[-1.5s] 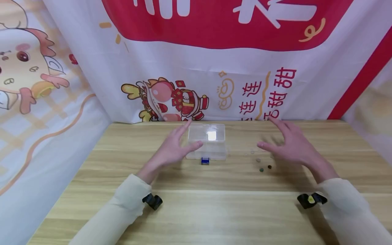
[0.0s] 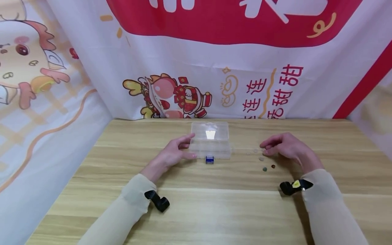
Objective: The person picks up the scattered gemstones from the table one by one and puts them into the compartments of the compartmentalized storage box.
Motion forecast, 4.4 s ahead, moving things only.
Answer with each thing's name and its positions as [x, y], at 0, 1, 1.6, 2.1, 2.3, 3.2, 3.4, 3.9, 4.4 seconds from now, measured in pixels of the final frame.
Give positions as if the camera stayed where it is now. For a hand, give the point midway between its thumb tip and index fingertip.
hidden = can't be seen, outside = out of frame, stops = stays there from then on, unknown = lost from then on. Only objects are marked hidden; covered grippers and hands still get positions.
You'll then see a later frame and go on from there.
small pale gemstone: [263, 150] [262, 150] [263, 148] [260, 141] [258, 140] [247, 138] [245, 138] [238, 138] [233, 140]
right hand: [258, 149] [257, 148] [259, 146] [256, 141] [254, 140] [243, 138] [241, 138] [235, 138] [231, 140]

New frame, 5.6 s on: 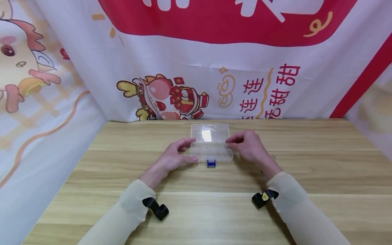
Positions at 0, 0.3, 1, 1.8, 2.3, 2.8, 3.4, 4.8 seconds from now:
right hand: [224, 143] [224, 144] [224, 145] [224, 145] [225, 146] [229, 142] [246, 146] [249, 149]

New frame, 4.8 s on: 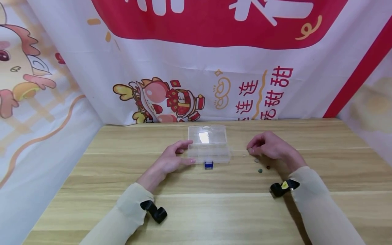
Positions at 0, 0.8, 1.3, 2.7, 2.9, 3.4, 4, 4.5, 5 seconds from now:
small translucent whitish gemstone: [249, 151] [241, 140] [235, 139] [216, 145] [215, 146] stops
right hand: [246, 149] [238, 140] [232, 139] [214, 145] stops

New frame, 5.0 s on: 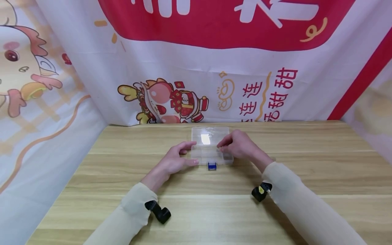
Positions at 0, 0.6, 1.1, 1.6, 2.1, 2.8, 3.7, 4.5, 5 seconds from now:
right hand: [217, 149] [217, 148] [217, 148] [217, 148] [226, 144] [247, 148] [245, 157] stops

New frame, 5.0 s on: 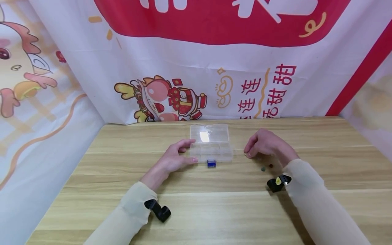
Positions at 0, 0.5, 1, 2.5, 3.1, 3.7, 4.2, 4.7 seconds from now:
small clear gemstone: [246, 154] [245, 154] [244, 153] [219, 133] [210, 139] [209, 142] stops
right hand: [243, 153] [243, 153] [240, 151] [217, 134] [208, 139] [207, 143] stops

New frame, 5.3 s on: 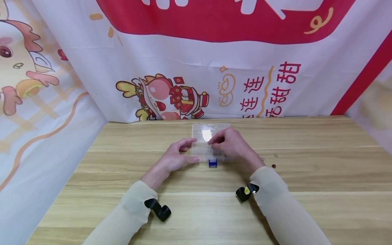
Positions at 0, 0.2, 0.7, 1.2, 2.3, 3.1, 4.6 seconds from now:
small grey gemstone: hidden hidden hidden hidden hidden [262, 159] [255, 144]
right hand: [208, 145] [208, 145] [208, 146] [207, 146] [239, 138] [258, 154] [252, 144]

